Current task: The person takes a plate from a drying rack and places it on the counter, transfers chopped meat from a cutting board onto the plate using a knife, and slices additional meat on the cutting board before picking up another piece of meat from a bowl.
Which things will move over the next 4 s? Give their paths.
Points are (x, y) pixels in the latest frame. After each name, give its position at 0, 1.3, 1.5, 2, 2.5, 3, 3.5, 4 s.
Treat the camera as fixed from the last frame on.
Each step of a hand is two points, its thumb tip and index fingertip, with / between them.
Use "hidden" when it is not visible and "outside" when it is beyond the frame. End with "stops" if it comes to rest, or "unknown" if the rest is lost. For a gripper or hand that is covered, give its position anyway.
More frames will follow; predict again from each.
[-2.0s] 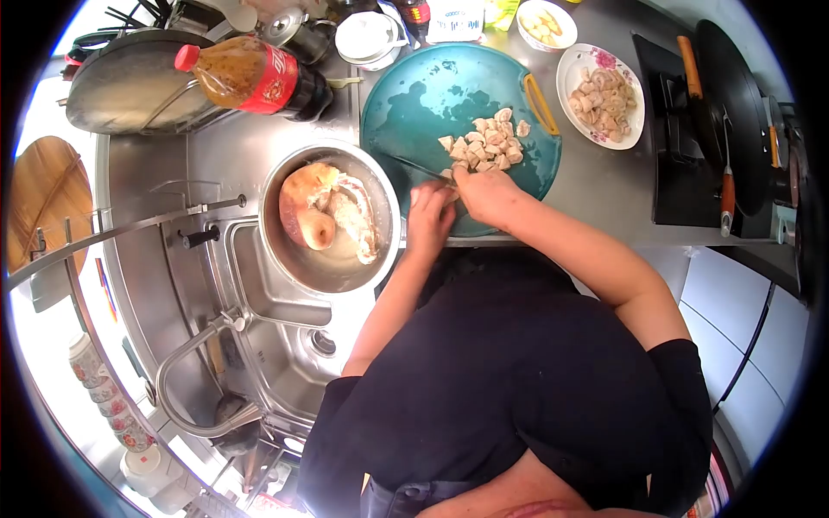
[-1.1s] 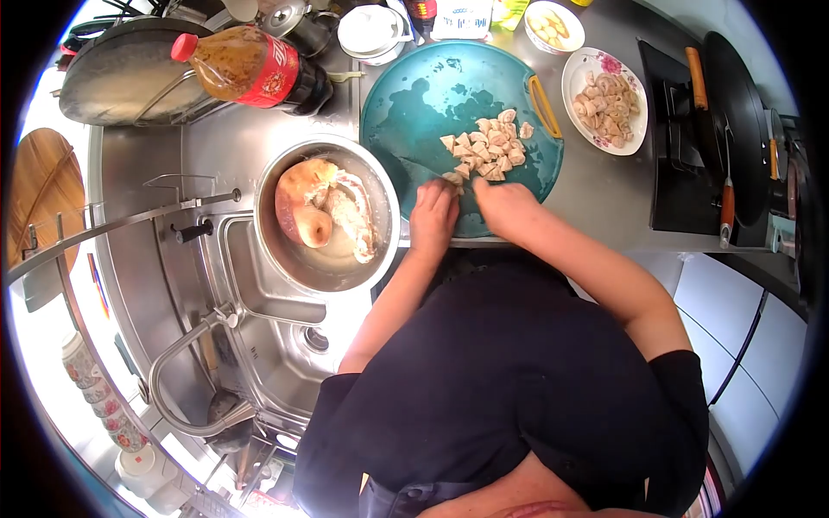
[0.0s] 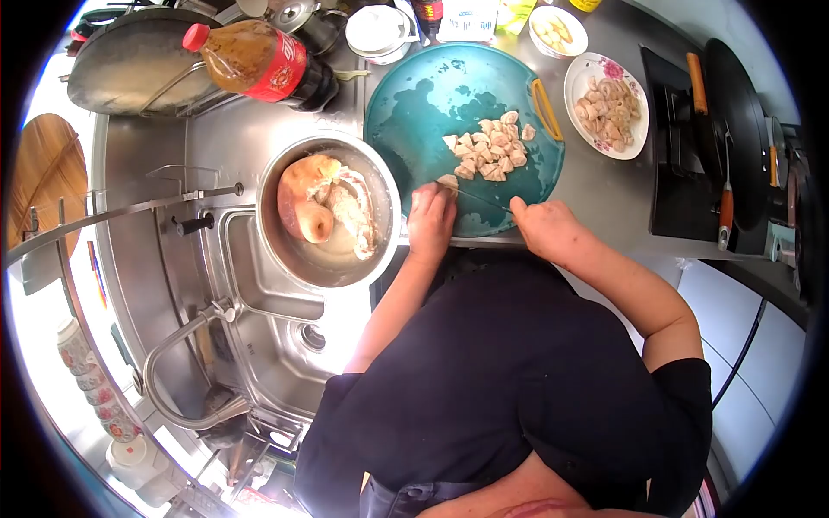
black kitchen knife: (490, 203) (547, 169) (534, 173) (532, 157) (637, 120) (648, 168) (649, 181) (641, 184)
pile of chopped meat: (490, 149) (509, 137) (510, 140) (502, 109) (608, 104) stops
left hand: (452, 202)/(449, 192) (522, 162)/(507, 115) (525, 156)/(516, 119) (532, 117)/(523, 96) (610, 89)/(608, 80) (489, 139)/(492, 131) (612, 147)/(616, 140) (598, 116)/(598, 114)
right hand: (530, 224)/(525, 216) (549, 181)/(547, 184) (530, 184)/(529, 187) (527, 166)/(524, 166) (637, 144)/(638, 142) (648, 193)/(648, 186) (646, 210)/(647, 210) (642, 210)/(644, 216)

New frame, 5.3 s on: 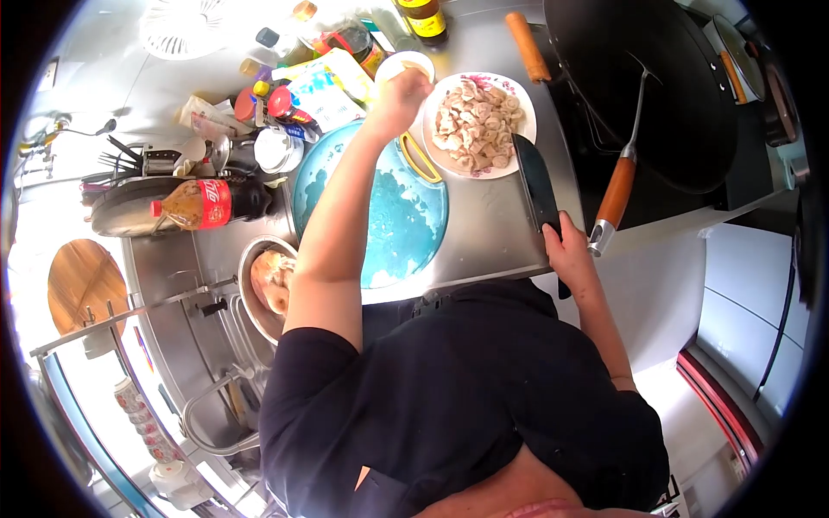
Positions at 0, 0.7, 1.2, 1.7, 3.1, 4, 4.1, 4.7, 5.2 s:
black kitchen knife: (539, 194) (387, 201) (382, 198) (379, 200) (384, 199) (410, 222) (399, 221) (403, 231) (405, 235)
long slab of pale meat: (290, 275) (290, 275) (290, 275) (301, 282) (243, 296) (357, 231) (351, 235) stops
left hand: (424, 88)/(423, 91) (250, 365)/(253, 364) (282, 333)/(280, 331) (295, 295)/(292, 288) (227, 290)/(225, 282) (363, 245)/(351, 221) (368, 247)/(353, 226) (353, 244)/(345, 226) (370, 245)/(370, 230)
right hand: (545, 229)/(553, 228) (421, 226)/(410, 210) (412, 225)/(403, 210) (409, 227)/(401, 213) (416, 226)/(411, 208) (442, 246)/(445, 237) (436, 245)/(438, 240) (440, 252)/(440, 246) (440, 261)/(440, 254)

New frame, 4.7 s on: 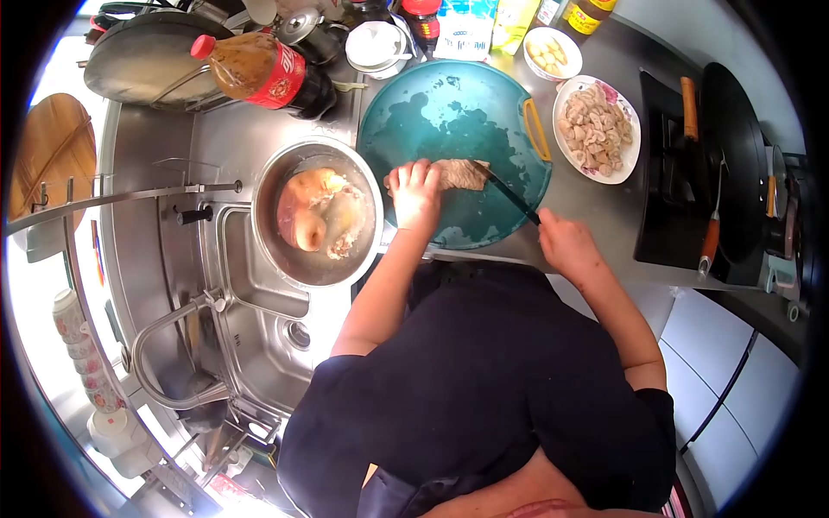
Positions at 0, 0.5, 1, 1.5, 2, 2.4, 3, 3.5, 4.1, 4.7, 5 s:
black kitchen knife: (512, 196) (515, 201) (479, 164) (480, 165) (490, 193) (466, 174) (489, 193) (438, 153) (489, 201) (476, 193) (490, 182)
long slab of pale meat: (440, 176) (446, 177) (441, 179) (436, 179) (442, 200) (440, 203) (437, 197) (433, 197) (436, 202) (429, 204) (435, 198)
left hand: (436, 188)/(441, 166) (469, 196)/(482, 182) (476, 195)/(487, 179) (468, 188)/(480, 171) (469, 199)/(471, 179) (467, 201)/(469, 184) (459, 198)/(469, 183) (460, 198)/(468, 183) (462, 198)/(464, 186) (458, 199)/(458, 179) (467, 189)/(469, 176)
right hand: (545, 231)/(547, 225) (543, 239)/(547, 232) (519, 201)/(518, 194) (515, 195)/(514, 187) (524, 229)/(523, 219) (497, 212)/(497, 202) (528, 233)/(525, 221) (483, 189)/(476, 171) (519, 241)/(517, 228) (509, 228)/(509, 217) (525, 222)/(522, 209)

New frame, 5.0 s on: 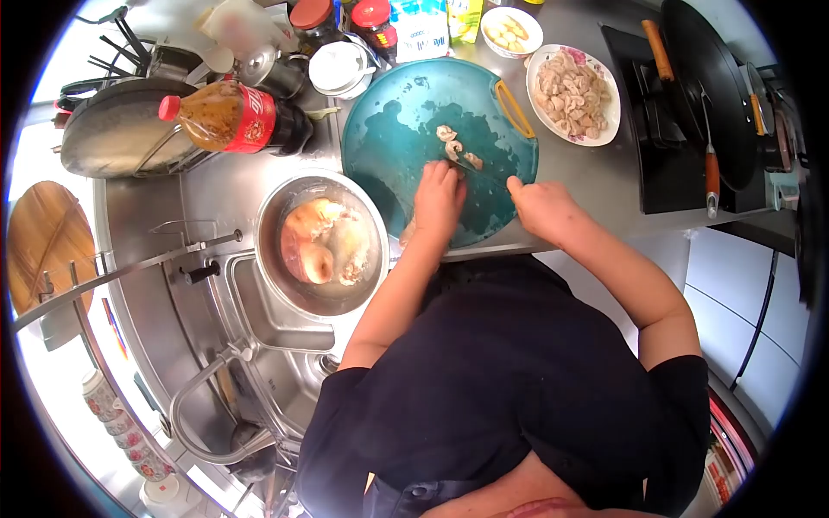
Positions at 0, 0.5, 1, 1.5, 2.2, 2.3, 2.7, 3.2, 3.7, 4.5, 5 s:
black kitchen knife: (482, 174) (482, 192) (493, 183) (495, 186) (498, 186) (497, 186) (498, 186) (496, 186) (492, 187) (477, 197) (457, 187)
long slab of pale meat: (433, 202) (434, 202) (432, 203) (431, 207) (431, 207) (431, 207) (431, 207) (431, 207) (437, 204) (440, 193) (446, 184)
left hand: (461, 185)/(460, 173) (446, 210)/(434, 186) (447, 218)/(454, 193) (428, 168)/(423, 166) (372, 198)/(384, 187) (363, 209)/(377, 197) (350, 232)/(364, 219) (352, 236)/(350, 235) (433, 225)/(423, 201) (434, 219)/(427, 198) (436, 208)/(433, 189)
right hand: (526, 204)/(520, 192) (504, 208)/(510, 201) (520, 208)/(529, 204) (525, 212)/(533, 205) (525, 210)/(530, 203) (525, 209)/(531, 202) (524, 209)/(532, 203) (524, 211)/(530, 202) (523, 212)/(530, 206) (512, 217)/(520, 213) (507, 208)/(502, 202)

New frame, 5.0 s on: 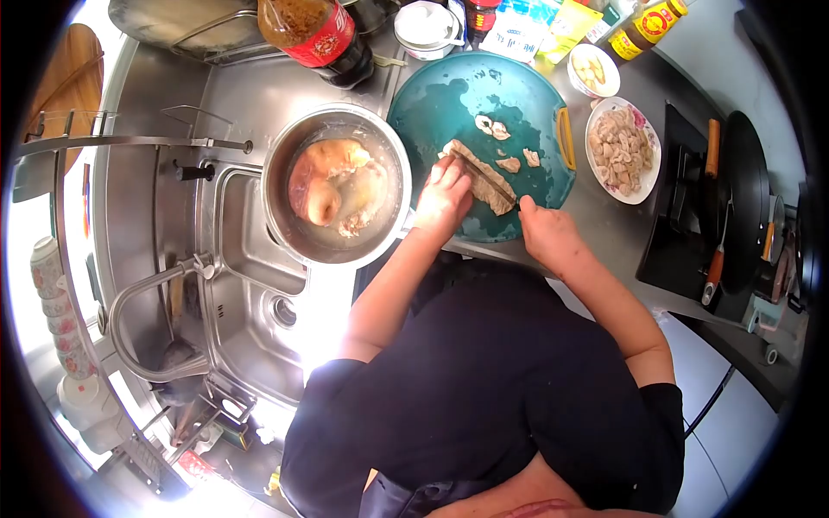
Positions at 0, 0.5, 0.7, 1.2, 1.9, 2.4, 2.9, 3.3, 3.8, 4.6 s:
black kitchen knife: (494, 184) (439, 143) (450, 151) (492, 123) (499, 188) (497, 189) (521, 195) (538, 175) (522, 215) (525, 214)
long slab of pale meat: (478, 177) (460, 169) (465, 172) (479, 184) (474, 181) (469, 182) (453, 200) (459, 188) (468, 197) (464, 199)
narrow strip of pale meat: hidden hidden hidden (479, 170) (479, 170) (479, 170) (467, 162) (475, 148) (455, 136) (455, 136)
left hand: (465, 196)/(472, 177) (468, 195)/(471, 176) (469, 196)/(473, 176) (471, 206)/(472, 187) (491, 211)/(496, 195) (487, 218)/(493, 208) (464, 224)/(474, 213) (483, 200)/(487, 187) (489, 208)/(496, 192) (481, 208)/(486, 192)
right hand: (531, 223)/(530, 216) (481, 176)/(478, 165) (477, 177)/(483, 167) (514, 154)/(522, 149) (545, 214)/(540, 204) (539, 219)/(536, 208) (550, 218)/(559, 213) (558, 211)/(569, 209) (547, 249)/(553, 246) (551, 252)/(555, 245)

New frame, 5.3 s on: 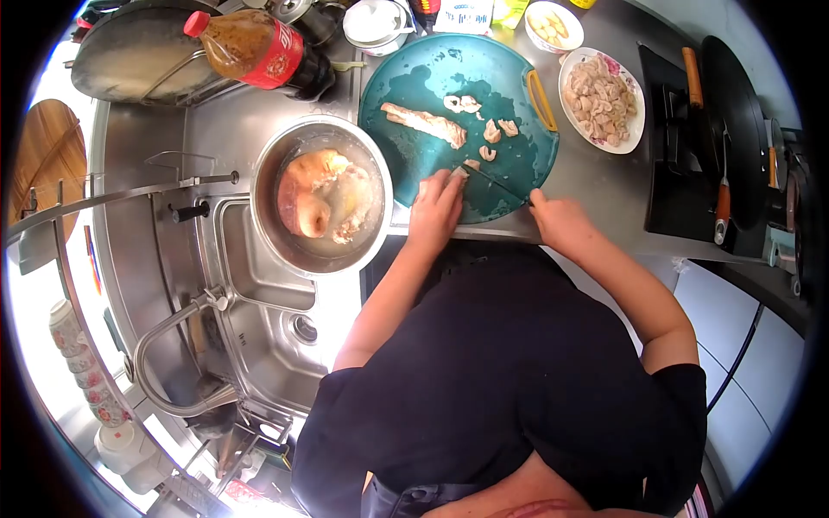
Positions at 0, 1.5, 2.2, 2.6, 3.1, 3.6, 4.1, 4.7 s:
black kitchen knife: (501, 186) (440, 154) (459, 174) (486, 161) (461, 171) (487, 159) (483, 185) (479, 176)
right hand: (540, 216)/(539, 206) (480, 179)/(475, 167) (499, 201)/(494, 191) (514, 194)/(519, 185) (501, 196)/(497, 186) (516, 192)/(523, 185) (525, 215)/(522, 207) (522, 209)/(519, 200)

